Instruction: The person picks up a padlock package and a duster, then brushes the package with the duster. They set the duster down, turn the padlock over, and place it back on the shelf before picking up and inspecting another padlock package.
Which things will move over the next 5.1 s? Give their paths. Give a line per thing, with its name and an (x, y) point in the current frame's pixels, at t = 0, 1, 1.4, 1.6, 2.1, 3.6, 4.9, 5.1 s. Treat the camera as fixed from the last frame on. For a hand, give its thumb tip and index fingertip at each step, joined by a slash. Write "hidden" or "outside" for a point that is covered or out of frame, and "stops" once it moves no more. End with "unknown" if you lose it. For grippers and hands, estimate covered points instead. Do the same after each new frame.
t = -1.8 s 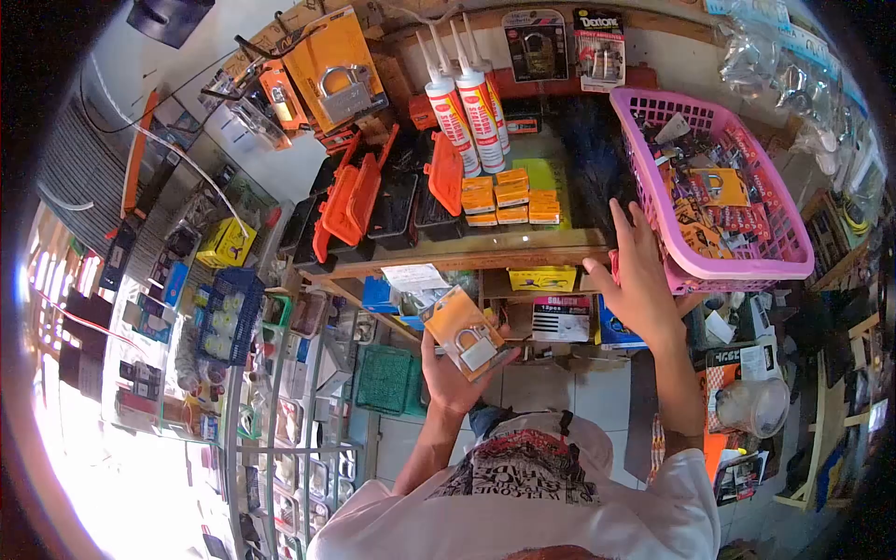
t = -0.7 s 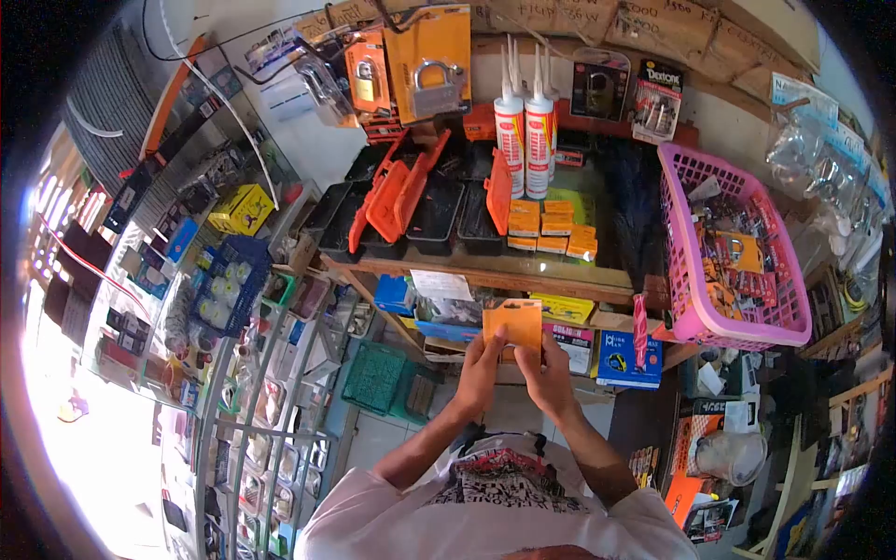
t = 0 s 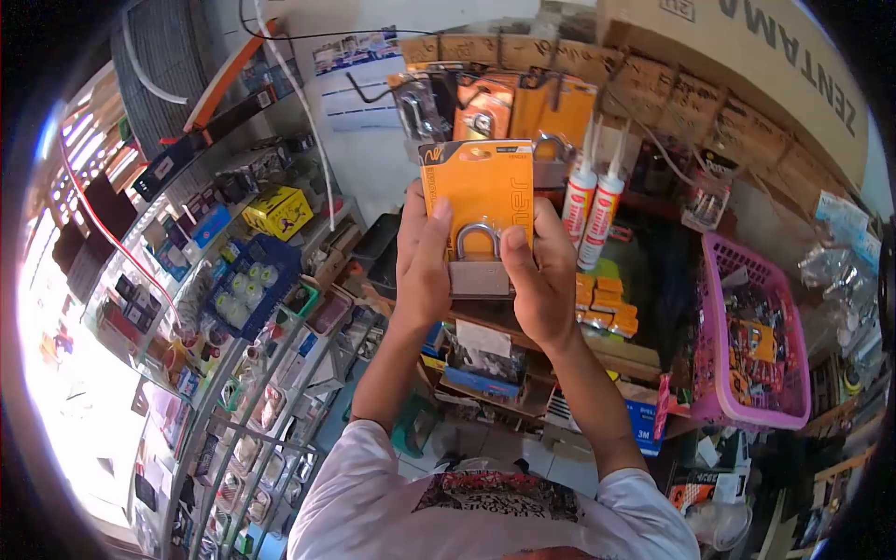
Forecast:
orange carded silver padlock package: (477, 217) (363, 192) (360, 170) (354, 154) (352, 134) (417, 130) (417, 122) hidden
orange carded silver padlock package: (557, 126) (557, 126) (557, 126) (557, 126) (557, 126) (572, 147) (493, 120) (358, 135)
left hand: (440, 197)/(457, 175) (336, 183)/(359, 159) (332, 159)/(359, 139) (323, 137)/(350, 120) (322, 111)/(347, 97) (392, 109)/(401, 102) (406, 116)/(398, 105) (371, 115)/(372, 99)
right hand: (510, 227)/(492, 213) (370, 197)/(375, 180) (363, 195)/(371, 155) (355, 178)/(361, 136) (347, 152)/(357, 115) (602, 176)/(583, 159) (482, 182)/(527, 120) (350, 189)/(378, 144)

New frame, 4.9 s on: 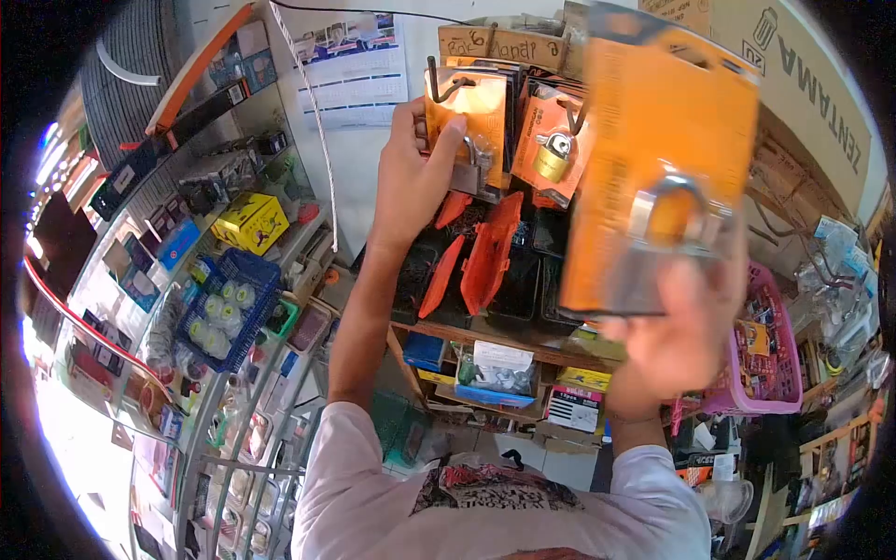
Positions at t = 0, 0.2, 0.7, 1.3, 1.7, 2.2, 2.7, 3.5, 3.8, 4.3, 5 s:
orange carded silver padlock package: (661, 175) (470, 153) (428, 141) (448, 163) (465, 133) (456, 116) (462, 144) stops
orange carded silver padlock package: (753, 339) (753, 339) (753, 339) (753, 339) (753, 339) (753, 339) (753, 339) (749, 336) (748, 332) (813, 343) (654, 489)
left hand: (458, 122)/(440, 105) (423, 116)/(415, 95) (385, 103)/(408, 31) (444, 130)/(408, 42) (522, 141)/(445, 64) (522, 139)/(454, 72) (612, 454)/(615, 407) (578, 501)/(577, 473) (591, 498)/(591, 472) (614, 499)/(610, 478) (641, 485)/(654, 490)
right hand: (666, 257)/(677, 175) (466, 237)/(490, 170) (396, 194)/(428, 163) (404, 218)/(434, 175) (447, 228)/(481, 187) (566, 445)/(553, 421) (791, 393)/(791, 379) (757, 349)/(769, 331) (759, 336)/(762, 339) (831, 350)/(827, 347) (680, 475)/(677, 465)

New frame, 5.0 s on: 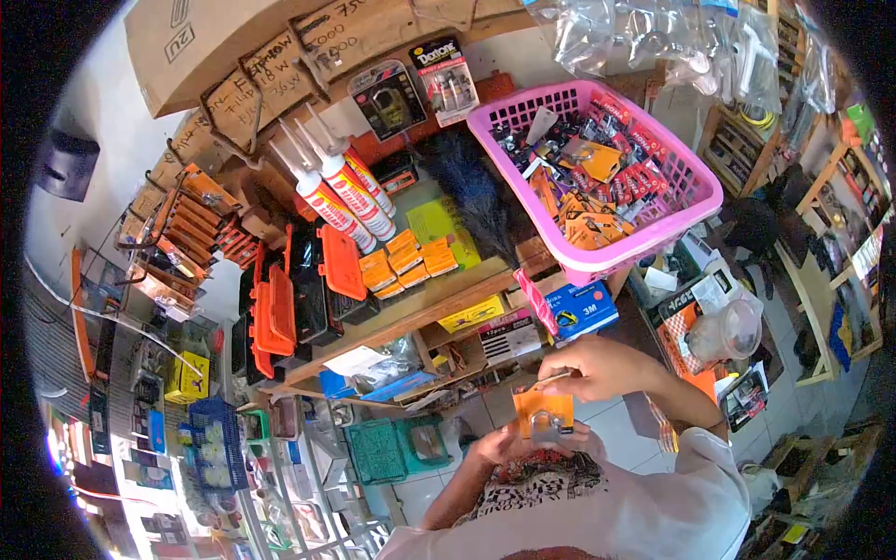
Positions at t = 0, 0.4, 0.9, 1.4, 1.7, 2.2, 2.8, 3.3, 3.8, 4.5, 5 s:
orange carded silver padlock package: (545, 414) (533, 404) (511, 401) (468, 388) (416, 388) (361, 399) (322, 407) (328, 422) (327, 427) (321, 439) (321, 435)
dark feather duster with pink handle: (479, 202) (479, 202) (483, 207) (508, 288) (450, 355) (398, 443) (382, 446) (384, 454) (385, 462) (382, 459) (379, 469)
left hand: (510, 423)/(563, 406) (518, 404)/(561, 394) (475, 392)/(527, 383) (435, 376)/(480, 367) (386, 381)/(417, 366) (346, 407)/(364, 386) (311, 420)/(326, 398) (310, 430)/(329, 403) (308, 437)/(328, 411) (307, 453)/(317, 427) (304, 443)/(315, 420)
right hand: (548, 393)/(546, 381) (538, 335)/(540, 271) (508, 289)/(514, 253) (523, 398)/(508, 363) (507, 429)/(502, 418) (464, 473)/(451, 452) (434, 473)/(437, 457) (442, 476)/(434, 459) (441, 478)/(438, 466) (438, 483)/(435, 472) (435, 478)/(426, 466)

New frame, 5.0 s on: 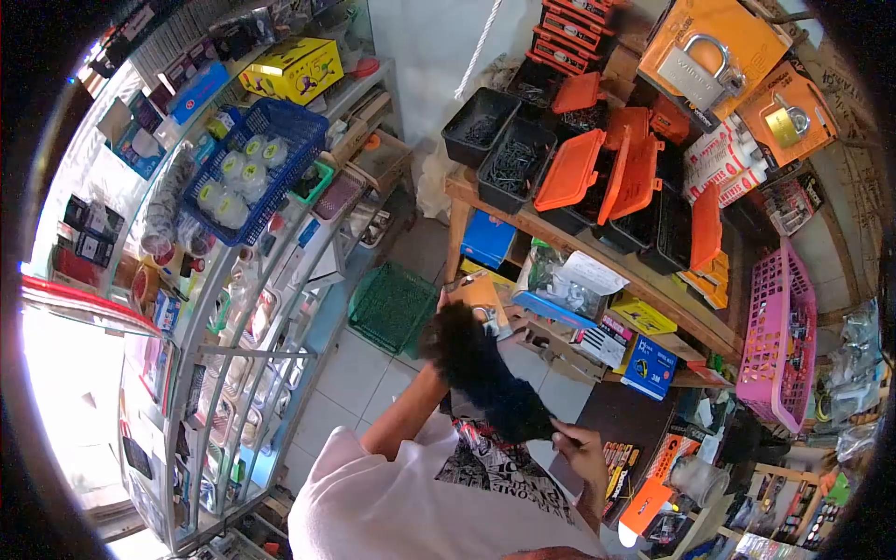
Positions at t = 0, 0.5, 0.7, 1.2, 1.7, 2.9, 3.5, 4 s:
orange carded silver padlock package: (479, 304) (474, 297) (468, 292) (471, 288) (453, 303) (462, 293) (451, 300) (473, 298)
dark feather duster with pink handle: (490, 381) (487, 378) (484, 381) (494, 351) (508, 349) (477, 370) (504, 343) (476, 362)
left hand: (441, 290)/(497, 286) (441, 280)/(496, 276) (426, 278)/(485, 275) (423, 281)/(483, 275) (420, 284)/(470, 271) (419, 280)/(473, 271) (432, 283)/(474, 272) (433, 287)/(474, 274)
right hand: (554, 437)/(553, 419) (551, 436)/(550, 421) (546, 440)/(545, 426) (540, 426)/(538, 412) (540, 427)/(537, 420) (530, 422)/(529, 410) stops

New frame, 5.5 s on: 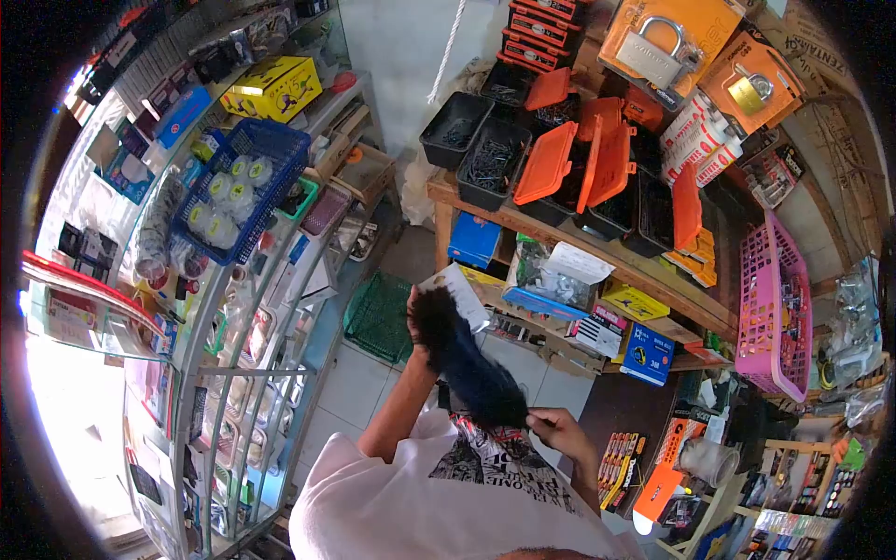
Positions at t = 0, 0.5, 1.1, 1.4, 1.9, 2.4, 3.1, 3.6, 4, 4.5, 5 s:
orange carded silver padlock package: (456, 297) (454, 286) (448, 285) (450, 291) (456, 294) (452, 295) (472, 283) (501, 291) (527, 297) (543, 309) (602, 307)
dark feather duster with pink handle: (473, 368) (476, 352) (477, 346) (470, 361) (469, 366) (471, 363) (482, 357) (530, 344) (731, 320) (722, 259) (731, 251)
left hand: (413, 286)/(456, 275) (414, 282)/(455, 268) (415, 284)/(450, 269) (405, 282)/(452, 267) (411, 282)/(455, 272) (412, 287)/(452, 276) (428, 280)/(461, 269) (487, 276)/(514, 274) (489, 273)/(520, 269) (504, 285)/(534, 280) (564, 274)/(593, 273)
right hand: (530, 417)/(531, 420) (529, 407)/(527, 416) (523, 405)/(521, 410) (525, 415)/(522, 414) (527, 414)/(533, 429) (525, 418)/(528, 427) (541, 398)/(542, 407) (574, 413)/(567, 406) (717, 391)/(712, 383) (728, 325)/(736, 305) (738, 306)/(755, 289)

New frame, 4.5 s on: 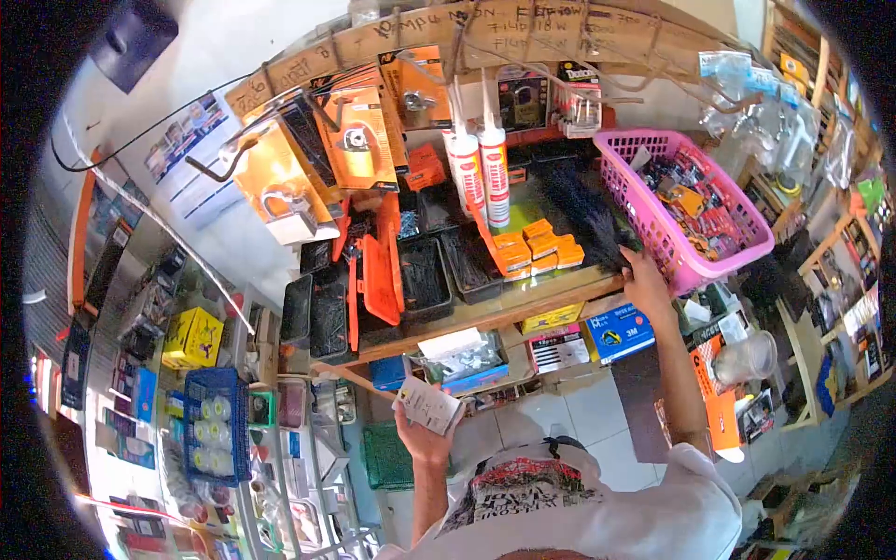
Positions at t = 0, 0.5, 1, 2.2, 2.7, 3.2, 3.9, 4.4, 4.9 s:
orange carded silver padlock package: (427, 406) (457, 379) (508, 290) (268, 284) (211, 223) (270, 187) (284, 193) stops
small orange padlock package: (685, 200) (685, 200) (685, 200) (685, 200) (685, 200) (685, 200) (685, 200) (686, 197) (661, 193)
left hand: (396, 403)/(419, 384) (419, 373)/(448, 351) (482, 297)/(507, 263) (261, 311)/(239, 261) (187, 244)/(189, 197) (258, 218)/(247, 202) (306, 283)/(278, 272) (641, 274)/(637, 256) (637, 274)/(631, 262)
right hand: (628, 272)/(622, 248) (620, 250)/(624, 220) (532, 336)/(525, 292) (309, 317)/(282, 280) (226, 259)/(216, 239) (317, 303)/(320, 254) (750, 346)/(720, 318) (723, 197)/(711, 186) (686, 204)/(688, 190)

